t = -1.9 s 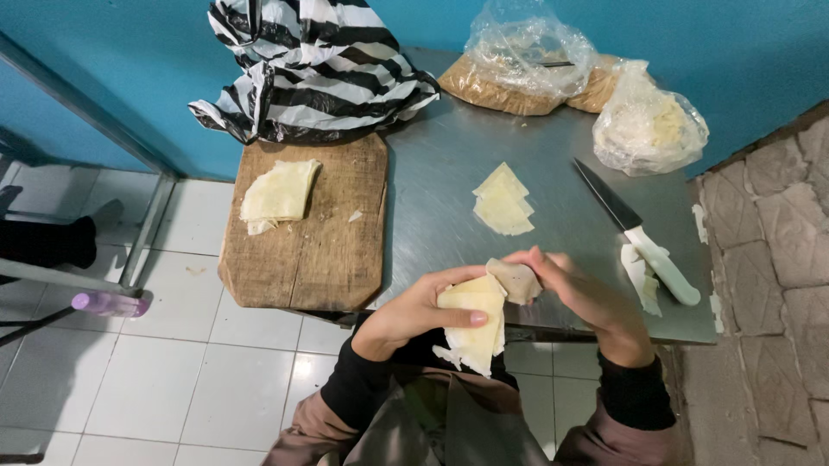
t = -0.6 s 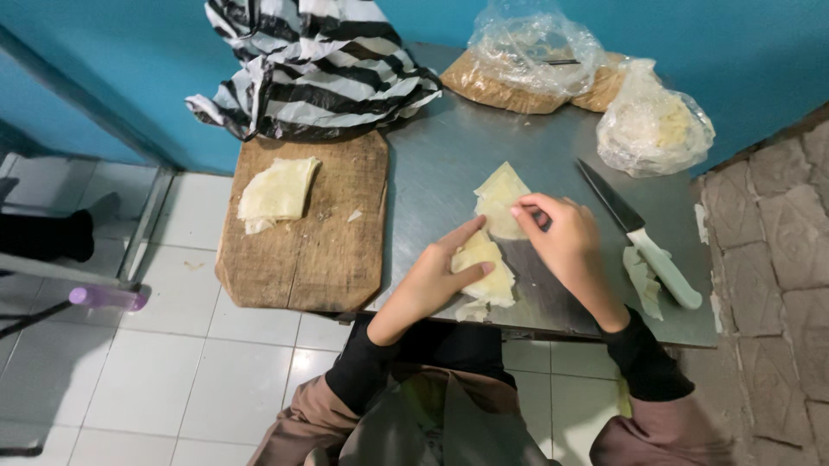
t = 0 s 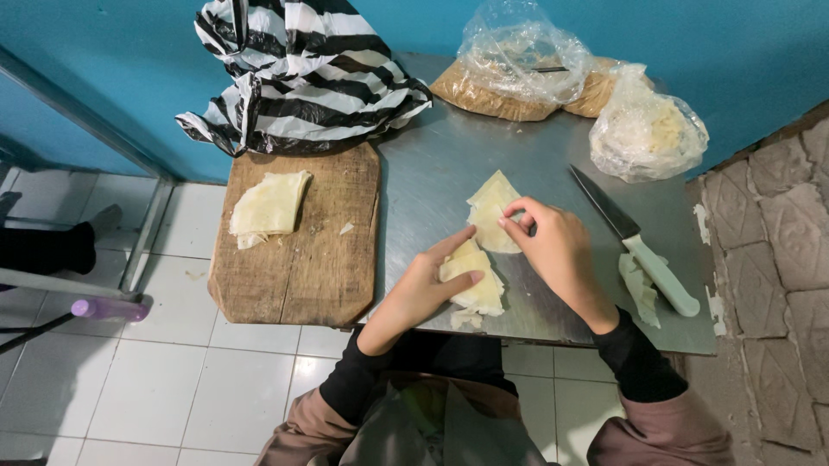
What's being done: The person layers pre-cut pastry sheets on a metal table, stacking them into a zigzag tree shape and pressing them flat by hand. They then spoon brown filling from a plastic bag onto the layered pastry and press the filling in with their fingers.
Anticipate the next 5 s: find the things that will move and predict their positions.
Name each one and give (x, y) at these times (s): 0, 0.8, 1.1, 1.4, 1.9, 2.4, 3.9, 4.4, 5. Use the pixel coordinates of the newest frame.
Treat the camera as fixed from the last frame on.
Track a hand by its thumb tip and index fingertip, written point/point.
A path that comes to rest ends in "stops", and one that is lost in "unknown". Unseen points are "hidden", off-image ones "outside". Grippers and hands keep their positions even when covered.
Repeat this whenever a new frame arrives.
stack of triangular pastry sheets: (474, 278) (450, 275) (446, 271) (453, 275) (461, 263) (450, 251) (450, 264) (466, 273) (487, 282)
torn pastry sheet: hidden hidden hidden hidden hidden (469, 249) (479, 229) (520, 237) (655, 286)
left hand: (480, 276)/(473, 229) (457, 274)/(449, 222) (451, 267)/(445, 217) (459, 271)/(456, 223) (451, 261)/(443, 215) (429, 241)/(459, 231) (440, 266)/(465, 249) (460, 274)/(477, 254) (477, 277)/(502, 260)
right hand: (501, 223)/(509, 217) (501, 220)/(505, 212) (488, 229)/(492, 221) (493, 237)/(488, 229) (473, 266)/(467, 249) (485, 240)/(490, 219) (505, 215)/(503, 198) (513, 235)/(525, 225) (650, 291)/(649, 270)

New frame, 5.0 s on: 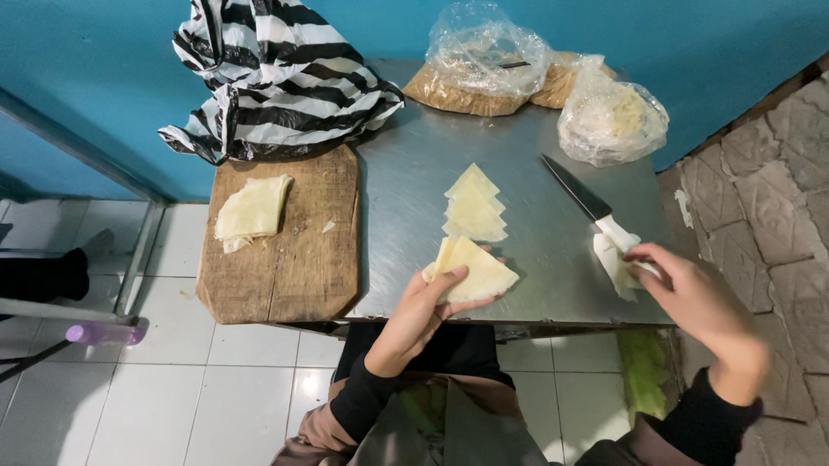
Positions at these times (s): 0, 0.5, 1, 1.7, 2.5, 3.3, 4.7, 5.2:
stack of triangular pastry sheets: (471, 272) (468, 264) (458, 267) (462, 278) (477, 300) (468, 307) (467, 300) (460, 269)
torn pastry sheet: (635, 265) (610, 247) (617, 273) stops
thin triangular pastry sheet: hidden hidden hidden (464, 280) (487, 246) (470, 199) (477, 234) (474, 231)
left hand: (461, 267)/(484, 250) (438, 250)/(472, 239) (441, 257)/(474, 255) (469, 287)/(481, 274) (469, 300)/(490, 297) (459, 307)/(482, 306) (457, 300)/(478, 296) (431, 260)/(464, 252)
right hand: (630, 271)/(629, 251) (602, 263)/(621, 257) (470, 293)/(469, 271) (472, 280)/(471, 267) (492, 231)/(492, 224) (475, 210)/(474, 201) (503, 261)/(498, 247) (513, 253)/(517, 242)

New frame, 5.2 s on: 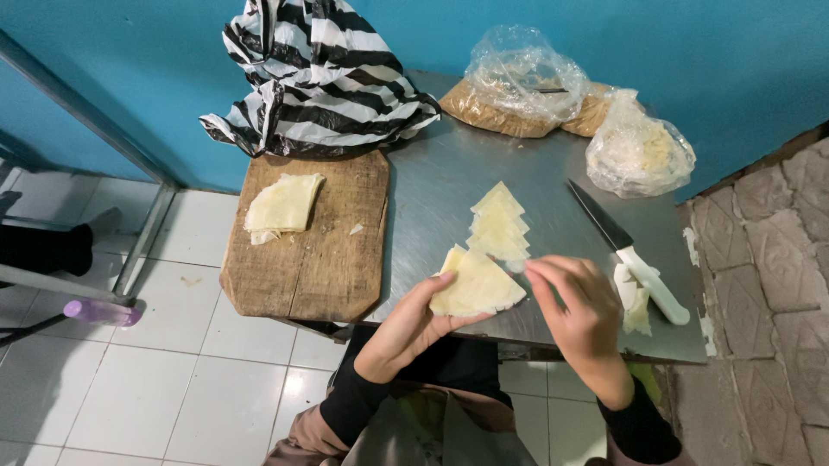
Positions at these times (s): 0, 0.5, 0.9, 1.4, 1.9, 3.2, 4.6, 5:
stack of triangular pastry sheets: (475, 285) (467, 284) (466, 285) (467, 289) (471, 294) (471, 325) (437, 304) (436, 284)
thin triangular pastry sheet: hidden hidden hidden (481, 288) (491, 280) (531, 241) (496, 268) (499, 267)
left hand: (448, 272)/(481, 268) (450, 277)/(482, 280) (453, 279)/(477, 284) (471, 292)/(490, 281) (470, 292)/(496, 281) (466, 323)/(493, 325) (428, 300)/(456, 295) (422, 287)/(440, 261)
right hand: (530, 274)/(536, 263) (471, 310)/(475, 289) (472, 304)/(478, 288) (492, 283)/(493, 273) (504, 266)/(505, 257) (532, 223)/(530, 215) (518, 290)/(524, 277) (511, 293)/(513, 275)

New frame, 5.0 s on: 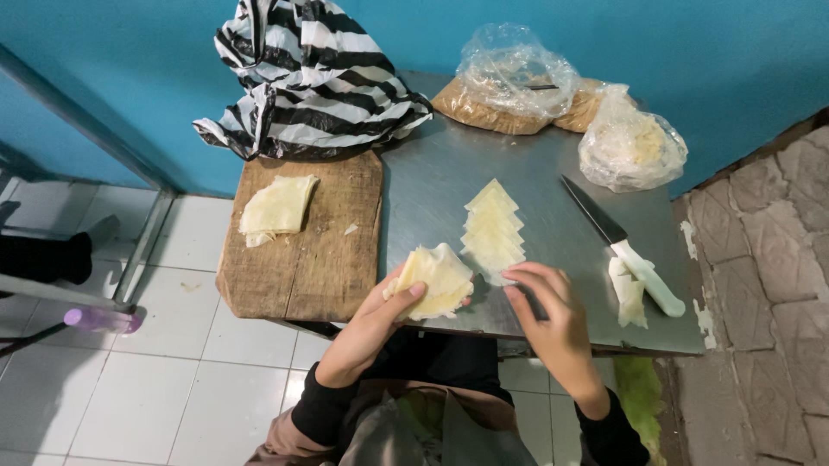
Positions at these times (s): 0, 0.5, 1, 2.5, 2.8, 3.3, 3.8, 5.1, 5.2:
stack of triangular pastry sheets: (433, 282) (454, 293) (468, 309) (450, 267) (450, 283) (446, 295) (454, 300) (458, 309) (458, 309)
thin triangular pastry sheet: hidden hidden (503, 263) (491, 271) (488, 286) (485, 295) (489, 302) (493, 292) (494, 291)
left hand: (419, 286)/(436, 259) (439, 286)/(469, 284) (479, 322)/(491, 293) (464, 270)/(451, 251) (465, 282)/(453, 262) (460, 295)/(472, 270) (463, 309)/(476, 284) (461, 319)/(466, 267) (460, 321)/(470, 262)
right hand: (507, 289)/(509, 272) (457, 310)/(461, 292) (533, 252)/(522, 246) (503, 259)/(514, 242) (501, 282)/(508, 277) (504, 285)/(511, 277) (487, 282)/(493, 271) (492, 270)/(495, 260) (505, 271)/(504, 256)

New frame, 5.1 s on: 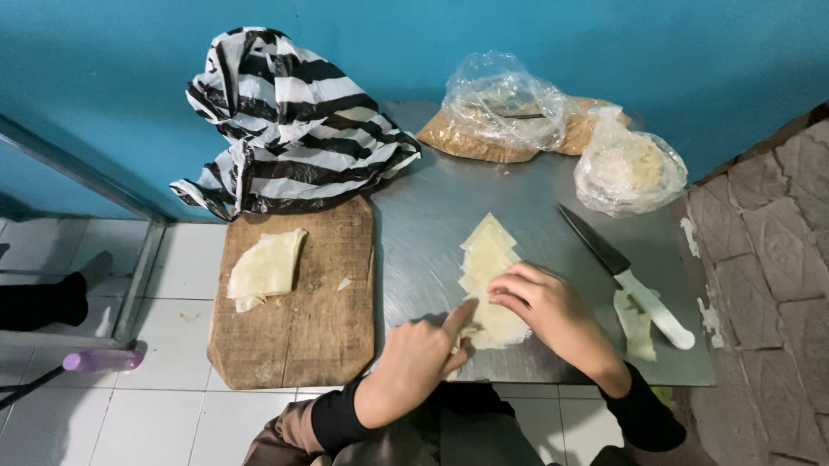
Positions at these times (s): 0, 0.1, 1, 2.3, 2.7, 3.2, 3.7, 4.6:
stack of triangular pastry sheets: (461, 340) (462, 341) (459, 344) (460, 345) (460, 345) (448, 336) (426, 368) (439, 451)
white-handled kitchen knife: (623, 276) (623, 276) (623, 276) (623, 276) (623, 276) (623, 276) (620, 275) (369, 324)
left hand: (465, 351)/(466, 296) (464, 353)/(470, 292) (462, 354)/(463, 299) (468, 352)/(466, 302) (465, 354)/(463, 301) (453, 332)/(462, 294) (418, 347)/(418, 350) (441, 461)/(433, 439)
right hand: (494, 301)/(496, 290) (507, 302)/(504, 286) (508, 284)/(510, 273) (523, 303)/(531, 293) (518, 323)/(526, 307) (577, 306)/(589, 293) (656, 312)/(665, 296) (442, 328)/(424, 313)

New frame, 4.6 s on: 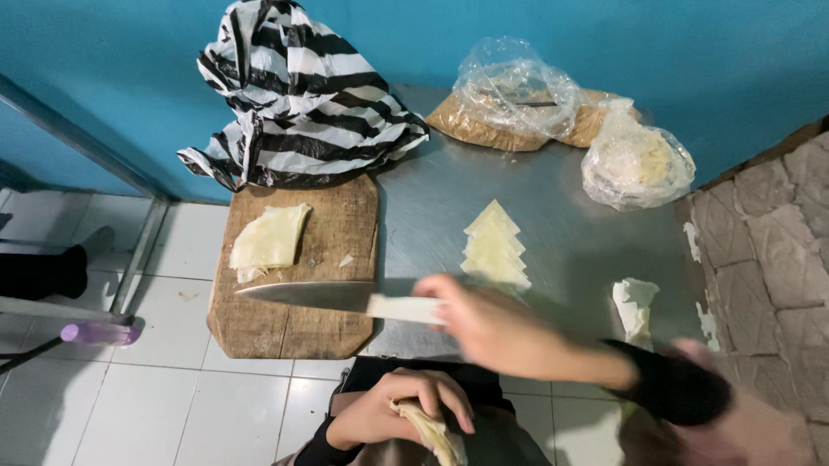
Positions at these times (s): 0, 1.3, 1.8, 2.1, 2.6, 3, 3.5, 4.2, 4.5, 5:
stack of triangular pastry sheets: (433, 431) (312, 252) (333, 249) (318, 246) stops
white-handled kitchen knife: (369, 303) (288, 313) (282, 317) stops
left hand: (433, 443)/(427, 422) (317, 235)/(316, 223) (340, 232)/(330, 213) (320, 269)/(308, 240) (464, 326)/(448, 278) (461, 324)/(442, 282) (465, 322)/(444, 282) (464, 324)/(444, 282) (457, 315)/(453, 283) (480, 342)/(485, 306)
right hand: (441, 313)/(423, 298) (357, 330)/(343, 291) (437, 372)/(429, 341) (567, 320)/(566, 301) (611, 204)/(627, 166) (616, 196)/(629, 180) (616, 198)/(627, 172) (618, 195)/(626, 183) (636, 196)/(641, 180) (542, 295)/(492, 280)

